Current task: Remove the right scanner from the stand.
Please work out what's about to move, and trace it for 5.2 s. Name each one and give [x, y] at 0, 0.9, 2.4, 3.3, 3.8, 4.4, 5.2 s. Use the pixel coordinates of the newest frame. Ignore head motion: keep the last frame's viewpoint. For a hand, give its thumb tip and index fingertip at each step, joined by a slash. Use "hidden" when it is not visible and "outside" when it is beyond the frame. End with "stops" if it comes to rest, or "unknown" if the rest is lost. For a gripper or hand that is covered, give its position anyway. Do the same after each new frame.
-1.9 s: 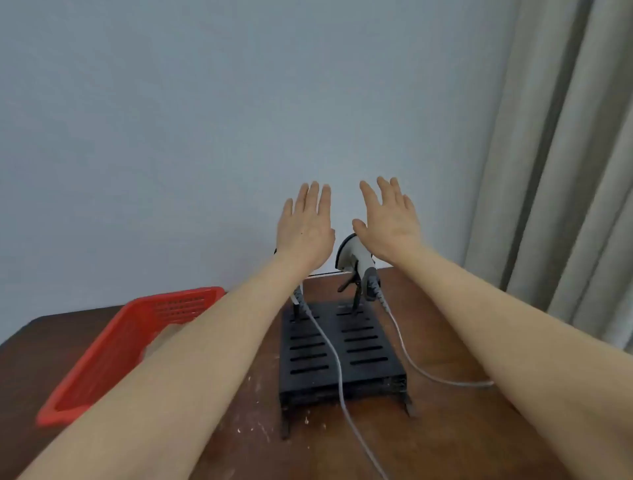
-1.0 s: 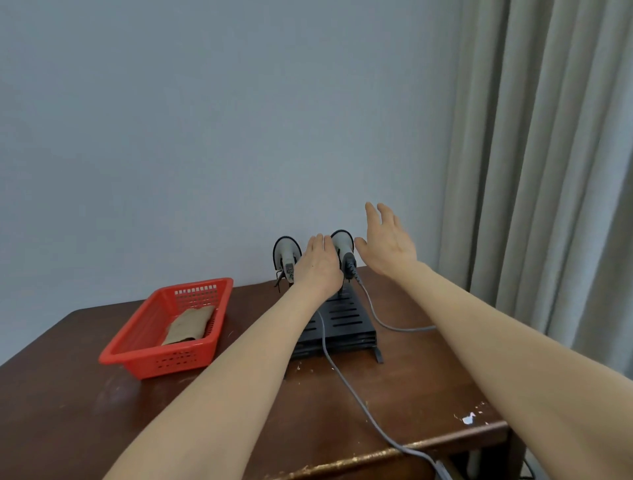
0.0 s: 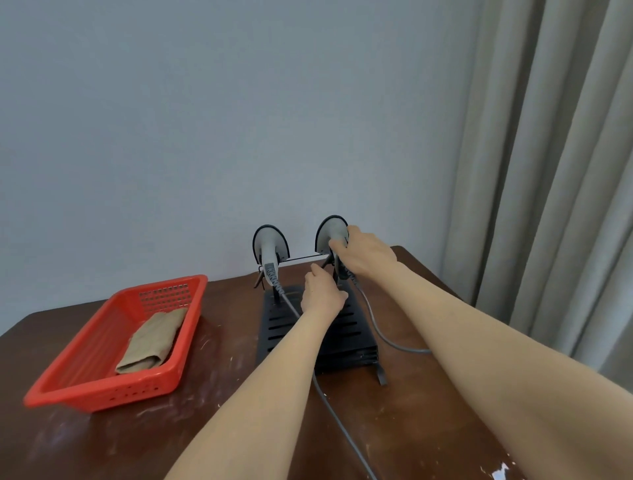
gray corded barcode scanner: [335, 237] [333, 236] [352, 224] [352, 266] [351, 275] [343, 279] [343, 278]
left hand: [344, 292]/[314, 267] [336, 280]/[321, 278] [326, 262]/[315, 258] [346, 259]/[348, 266] [321, 276]/[333, 290] [260, 261]/[264, 262] [254, 257]/[261, 257]
right hand: [336, 239]/[351, 242] [326, 250]/[335, 245] [353, 241]/[350, 233] [344, 305]/[344, 278] [334, 281]/[334, 293] [324, 285]/[324, 301] [323, 286]/[325, 302]

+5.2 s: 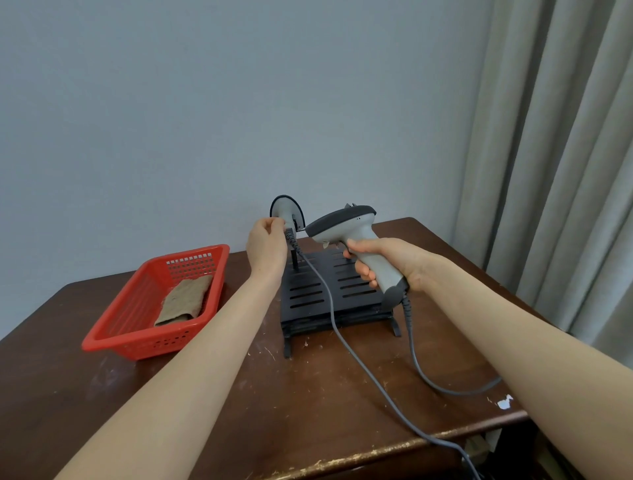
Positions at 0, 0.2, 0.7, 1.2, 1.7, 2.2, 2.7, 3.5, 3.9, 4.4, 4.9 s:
gray corded barcode scanner: [361, 239] [359, 237] [347, 235] [344, 233] [341, 233] [340, 232] [328, 227] [334, 211] [313, 213] [260, 221] [247, 234]
left hand: [277, 221]/[283, 222] [275, 217]/[285, 217] [249, 201]/[283, 210] [253, 202]/[288, 212] [243, 196]/[285, 210] [245, 195]/[285, 209] [262, 195]/[281, 203] [324, 189]/[324, 169] [291, 176]/[291, 164] [208, 233]/[215, 222] [201, 289]/[186, 277]
right hand: [344, 243]/[345, 259] [342, 241]/[339, 258] [327, 236]/[321, 252] [320, 238]/[328, 250] [316, 238]/[319, 251] [315, 238]/[318, 252] [305, 239]/[308, 244] [321, 219]/[317, 224] [310, 222]/[303, 226] [257, 226]/[257, 231] [239, 246]/[245, 251]

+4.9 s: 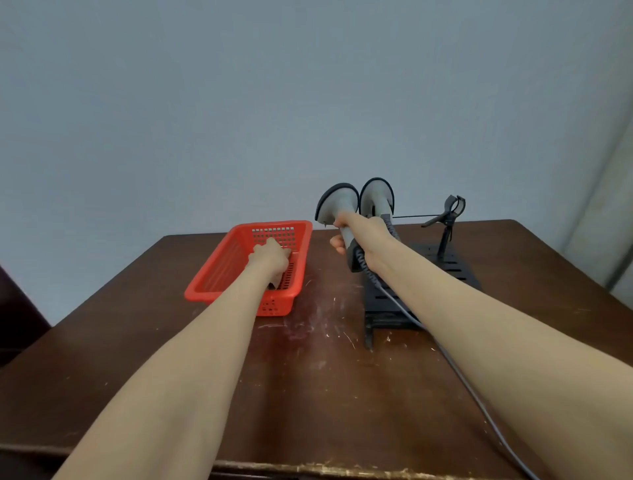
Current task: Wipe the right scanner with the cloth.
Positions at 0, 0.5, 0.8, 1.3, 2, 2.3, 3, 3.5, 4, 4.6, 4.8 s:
gray corded barcode scanner: [344, 215] [341, 219] [343, 219] [363, 202] [508, 221] [505, 231] [482, 215] [486, 209] [496, 218] [500, 217] [497, 211]
beige cloth: [278, 259] [283, 261] [284, 251] [311, 198] [570, 216] [579, 233] [559, 246] [564, 237] [550, 225] [551, 226] [569, 257]
left hand: [285, 262]/[271, 248] [275, 277]/[280, 265] [297, 236]/[274, 263] [284, 198]/[298, 191] [471, 211]/[487, 179] [489, 238]/[520, 215] [487, 248]/[509, 223] [493, 237]/[512, 210] [475, 233]/[488, 202] [482, 235]/[496, 201] [493, 274]/[519, 237]
right hand: [335, 226]/[340, 232] [331, 230]/[336, 234] [334, 230]/[339, 232] [356, 216]/[356, 218] [518, 215]/[488, 232] [527, 235]/[501, 245] [512, 247]/[480, 249] [518, 236]/[490, 249] [508, 210]/[477, 230] [512, 222]/[486, 234] [508, 234]/[504, 245]

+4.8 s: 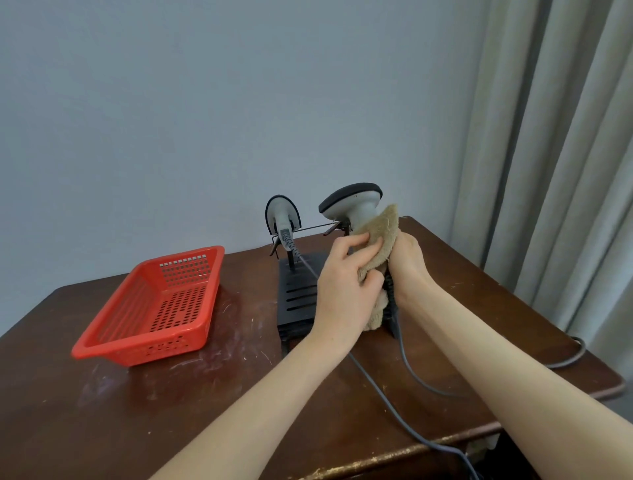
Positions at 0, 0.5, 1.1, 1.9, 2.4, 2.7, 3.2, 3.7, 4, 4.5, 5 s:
gray corded barcode scanner: [363, 215] [357, 210] [344, 219] [338, 225] [335, 222] [341, 230] [342, 235] [333, 227] [324, 213] [334, 214] [340, 222]
beige cloth: [377, 251] [376, 229] [365, 242] [371, 222] [358, 274] [366, 256] [368, 259] [369, 272] [362, 281] [366, 280] [371, 288]
left hand: [368, 270]/[382, 235] [380, 237]/[382, 206] [360, 248]/[374, 238] [343, 251]/[350, 250] [326, 238]/[353, 241] [321, 233]/[354, 242] [325, 231]/[361, 240] [329, 231]/[345, 239] [318, 223]/[340, 233] [322, 228]/[341, 234] [321, 232]/[345, 236]
right hand: [377, 233]/[371, 244] [369, 209]/[355, 229] [373, 222]/[362, 231] [367, 196]/[374, 192] [349, 257]/[331, 248] [353, 220]/[337, 205] [354, 225]/[334, 212] [349, 236]/[338, 217] [348, 257]/[334, 236] [354, 243]/[342, 217] [346, 239]/[332, 223]

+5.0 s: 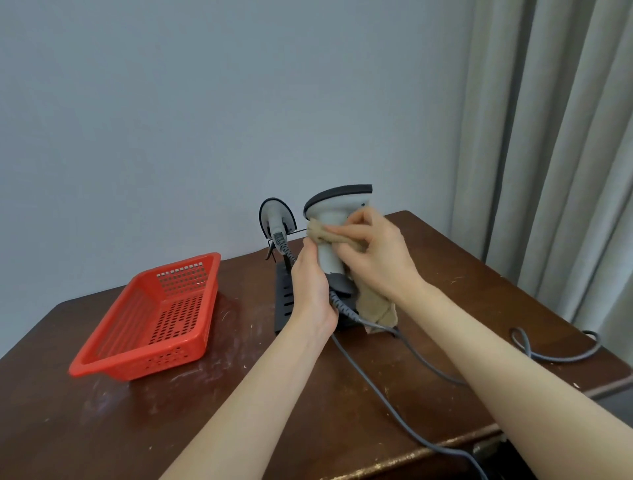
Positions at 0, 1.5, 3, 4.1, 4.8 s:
gray corded barcode scanner: [331, 223] [331, 229] [336, 222] [383, 232] [384, 234]
beige cloth: [366, 289] [367, 295] [369, 272] [360, 280] [359, 258]
left hand: [313, 234]/[338, 236] [315, 236]/[341, 238] [330, 236]/[345, 246] [370, 254]/[353, 225] [352, 216]/[352, 203]
right hand: [337, 239]/[322, 224] [330, 250]/[322, 235] [360, 232]/[359, 232] [379, 227]/[368, 239] [384, 220]/[362, 234]

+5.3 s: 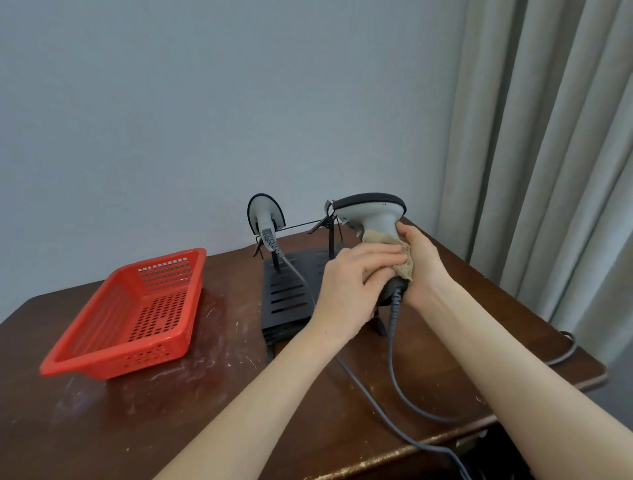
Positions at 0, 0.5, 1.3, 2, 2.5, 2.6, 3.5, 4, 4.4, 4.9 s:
gray corded barcode scanner: [379, 227] [379, 222] [362, 216] [384, 204] [381, 210] [377, 210] [375, 229] [364, 219] [367, 220] [348, 224]
beige cloth: [386, 252] [388, 265] [380, 249] [372, 283] [365, 285] [363, 263] [360, 269] [336, 244] [345, 246] [368, 273]
left hand: [388, 266]/[404, 252] [391, 269]/[402, 259] [387, 253]/[393, 241] [364, 244]/[379, 233] [375, 252]/[381, 249] [376, 239]/[376, 224] [355, 235]/[367, 227] [321, 215]/[326, 209] [339, 218]/[343, 204] [364, 244]/[363, 235]
right hand: [390, 223]/[371, 233] [407, 207]/[365, 228] [399, 189]/[366, 222] [385, 204]/[363, 214] [378, 206]/[362, 218] [375, 210]/[357, 220] [379, 216]/[356, 227] [362, 222]/[341, 232] [366, 220]/[348, 228] [359, 245]/[358, 218]

